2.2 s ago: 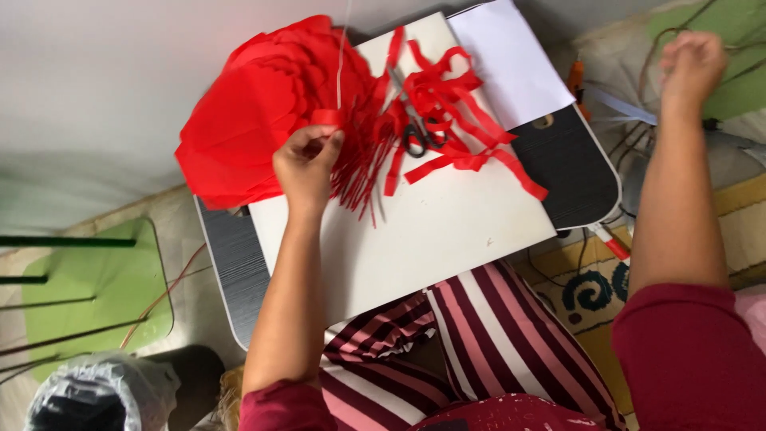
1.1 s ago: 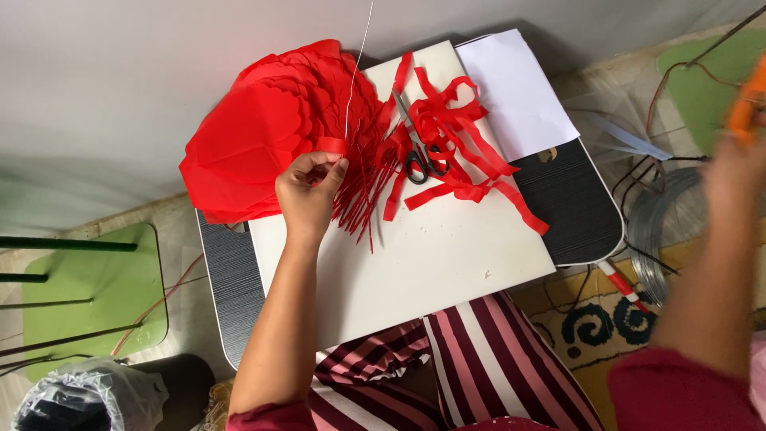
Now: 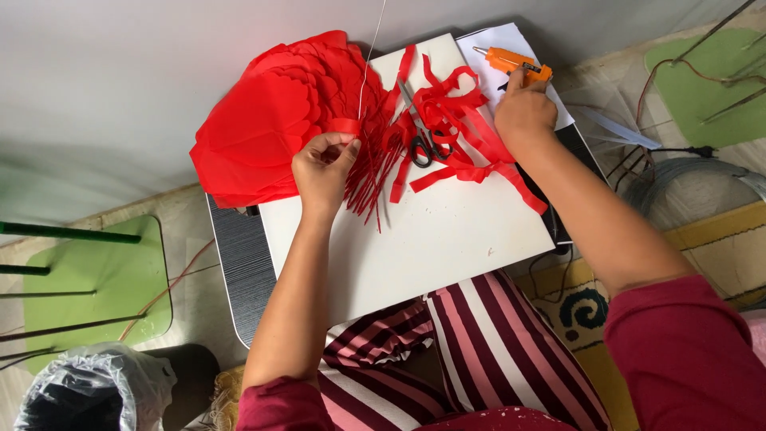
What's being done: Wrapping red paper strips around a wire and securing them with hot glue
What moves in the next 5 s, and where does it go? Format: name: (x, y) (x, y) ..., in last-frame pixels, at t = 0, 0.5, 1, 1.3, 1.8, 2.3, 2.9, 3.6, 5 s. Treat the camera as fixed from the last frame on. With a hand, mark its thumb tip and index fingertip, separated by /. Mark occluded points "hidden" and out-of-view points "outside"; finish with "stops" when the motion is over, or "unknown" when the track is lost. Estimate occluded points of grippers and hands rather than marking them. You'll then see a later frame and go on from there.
orange hot glue gun: (519, 66) (512, 75) (512, 75) (512, 75) (512, 75) (512, 75) (512, 75) (516, 74) (423, 97)
thin wire partly wrapped in red: (360, 105) (361, 111) (376, 121) (372, 118) (370, 109) (356, 117) (381, 119) (341, 108) (337, 118)
red paper strip: (345, 126) (346, 126) (356, 133) (356, 130) (388, 108) (402, 103) (381, 137) (371, 105) (349, 114)
left hand: (356, 142)/(353, 140) (355, 142)/(354, 140) (369, 155)/(369, 147) (365, 150)/(362, 146) (366, 144)/(365, 133) (355, 140)/(355, 130) (373, 152)/(374, 141) (338, 141)/(340, 125) (333, 140)/(335, 128)
right hand: (509, 99)/(527, 68) (437, 120)/(435, 102) (388, 138)/(362, 94) (359, 149)/(378, 121) (404, 107)/(400, 104) (482, 69)/(481, 62) (376, 130)/(378, 133) (513, 85)/(547, 100) (423, 138)/(414, 120)

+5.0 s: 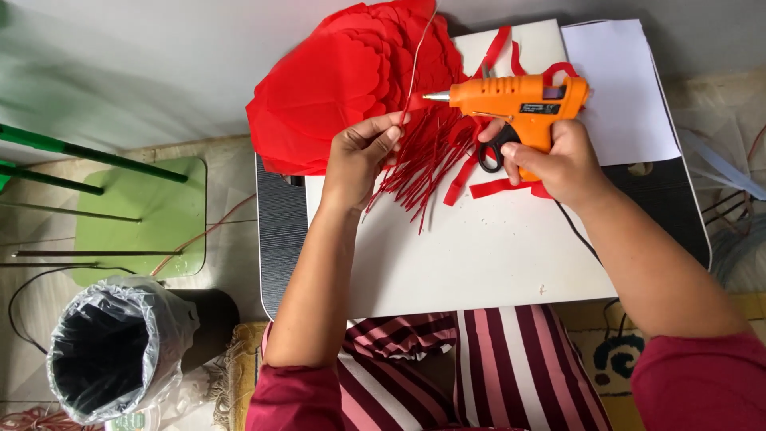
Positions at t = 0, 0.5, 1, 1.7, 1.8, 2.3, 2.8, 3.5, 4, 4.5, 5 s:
orange hot glue gun: (521, 105) (514, 112) (506, 119) (512, 114) (512, 115) (520, 108) (516, 110) (506, 120) (516, 112) (509, 118) (518, 110)
red paper strip: (421, 103) (426, 105) (426, 100) (429, 107) (430, 108) (437, 107) (434, 107) (431, 102) (434, 108) stops
right hand: (503, 150)/(498, 127) (495, 151)/(495, 126) (496, 152)/(493, 139) (498, 146)/(498, 137) (498, 146)/(497, 139) (503, 141)/(504, 134) (500, 142)/(501, 135) (495, 150)/(493, 148) (501, 143)/(500, 136) (497, 148)/(496, 145) (502, 139)/(501, 133)

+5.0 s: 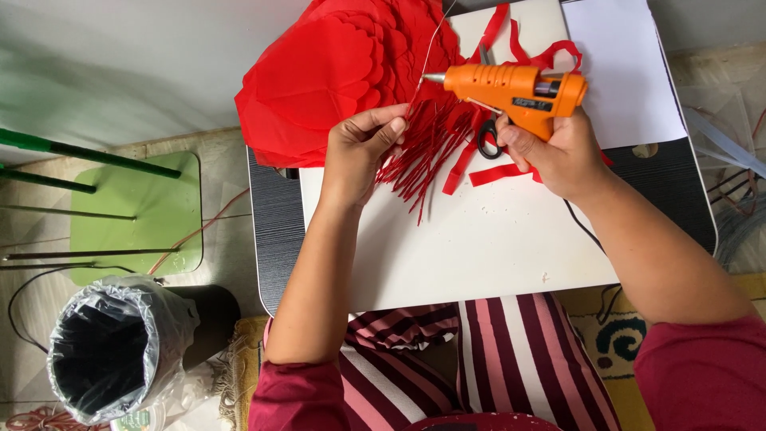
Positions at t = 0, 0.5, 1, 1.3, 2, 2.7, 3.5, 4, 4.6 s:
orange hot glue gun: (522, 92) (517, 100) (510, 102) (509, 102) (642, 22) (642, 50) (644, 65) stops
thin wire partly wrapped in red: (414, 97) (411, 96) (410, 96) (411, 95) (412, 93) (428, 97) (445, 110) (434, 115) (446, 124)
red paper strip: (432, 93) (429, 98) (427, 102) (428, 101) (440, 84) (454, 95) (468, 110) (446, 118) (461, 122)
left hand: (404, 122)/(404, 110) (403, 121)/(405, 109) (399, 121)/(404, 107) (399, 122)/(404, 108) (399, 126)/(404, 108) (410, 133)/(415, 117) (422, 142)/(432, 125) (423, 142)/(428, 135) (431, 144)/(433, 142)
right hand: (505, 123)/(503, 118) (501, 130)/(501, 132) (500, 133)/(498, 140) (500, 132)/(498, 138) (635, 32)/(625, 24) (632, 50)/(675, 75) (484, 123)/(455, 76) (457, 115)/(457, 128) (464, 96)/(470, 113)

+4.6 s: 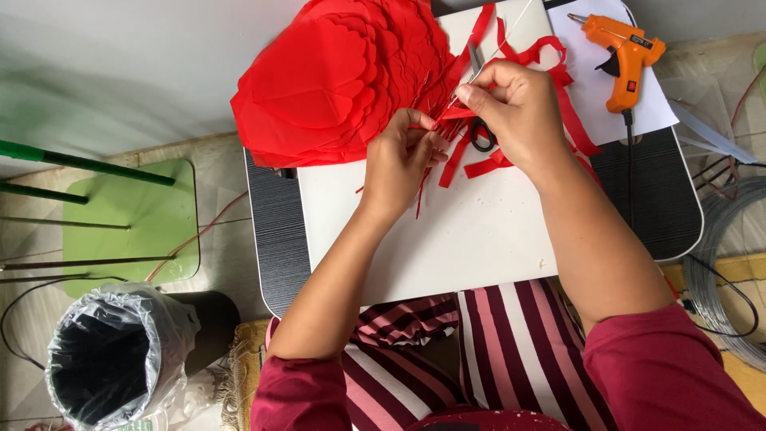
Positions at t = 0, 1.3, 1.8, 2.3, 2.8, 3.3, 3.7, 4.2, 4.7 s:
thin wire partly wrapped in red: (443, 115) (443, 119) (453, 118) (455, 129) (449, 126) (450, 129) (448, 126) (449, 124) (444, 121)
red paper strip: (457, 113) (457, 116) (465, 119) (462, 127) (459, 121) (455, 127) (453, 124) (454, 121) (445, 127)
left hand: (428, 136)/(431, 133) (434, 137)/(434, 134) (437, 138)/(449, 134) (441, 145)/(446, 138) (434, 141)/(436, 136) (440, 149)/(439, 141) (439, 142)/(438, 125) (439, 148)/(436, 137) (442, 146)/(434, 127)
right hand: (459, 88)/(465, 104) (468, 112)/(472, 123) (471, 100)/(474, 118) (467, 123)/(473, 129) (465, 114)/(472, 123) (457, 117)/(465, 126) (459, 117)/(457, 121) (458, 111)/(460, 116) (448, 118)/(450, 124)

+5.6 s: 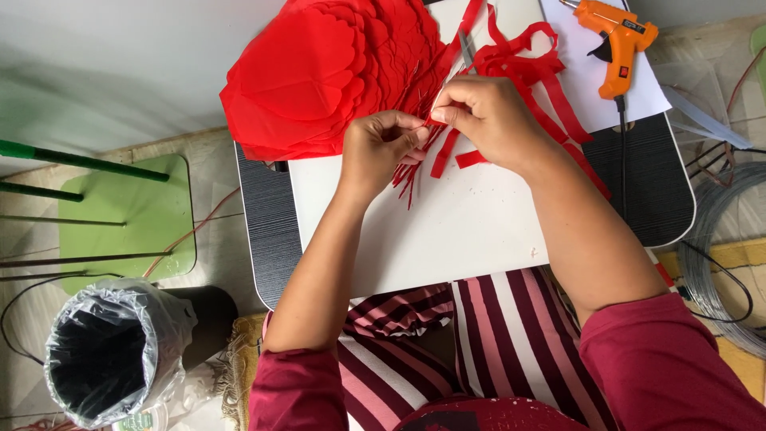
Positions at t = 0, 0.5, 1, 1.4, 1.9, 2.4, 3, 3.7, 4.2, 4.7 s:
orange hot glue gun: (618, 35) (618, 35) (618, 35) (620, 32) outside (518, 50) (459, 89) (466, 79) stops
thin wire partly wrapped in red: (430, 119) (408, 110) (376, 95) (378, 84) (388, 85) (381, 83) (377, 85) (382, 86) stops
red paper strip: (432, 121) (449, 114) (404, 89) (405, 92) (415, 83) (411, 93) (408, 105) (415, 100) stops
left hand: (426, 132)/(425, 132) (406, 124)/(402, 124) (375, 107)/(373, 107) (369, 104)/(374, 94) (378, 100)/(388, 104) (375, 99)/(390, 102) (372, 97)/(389, 102) (376, 100)/(392, 104) stops
right hand: (433, 112)/(440, 124) (493, 115)/(485, 113) (680, 9)/outside (607, 67)/(641, 53) (619, 5)/(611, 4) (505, 91)/(495, 58) (447, 116)/(461, 100) (453, 107)/(465, 93) (453, 110)/(464, 95) (456, 109)/(471, 96)

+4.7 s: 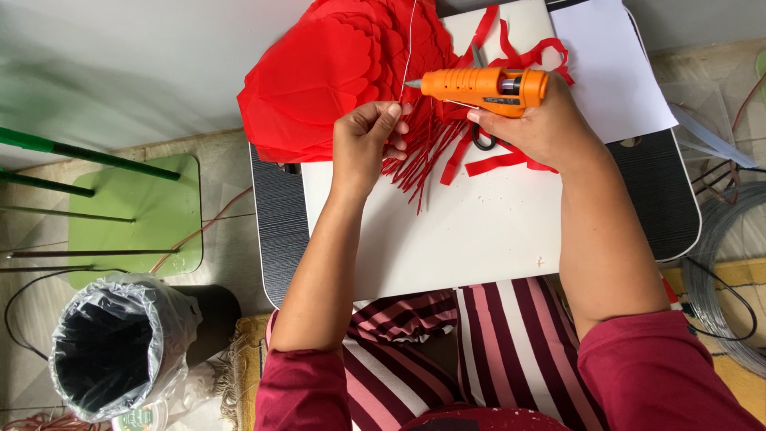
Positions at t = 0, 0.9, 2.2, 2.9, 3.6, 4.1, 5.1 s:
orange hot glue gun: (488, 90) (498, 80) (622, 55) stops
thin wire partly wrapped in red: (401, 95) (403, 96) (416, 99) (424, 105) (426, 100) (438, 109) (447, 109)
red paper strip: (433, 109) (433, 109) (437, 103) (433, 108) (441, 101) (449, 107) (452, 110)
left hand: (395, 107)/(410, 112) (398, 108)/(412, 113) (406, 115)/(418, 120) (413, 121)/(420, 123) (416, 113)/(411, 112) (424, 126)/(418, 124) (423, 129)/(430, 121)
right hand: (470, 118)/(485, 106) (474, 108)/(485, 97) (620, 50)/(675, 51) (439, 103)/(441, 115) (456, 99)/(457, 108) (461, 101)/(464, 114) (458, 109)/(459, 111)

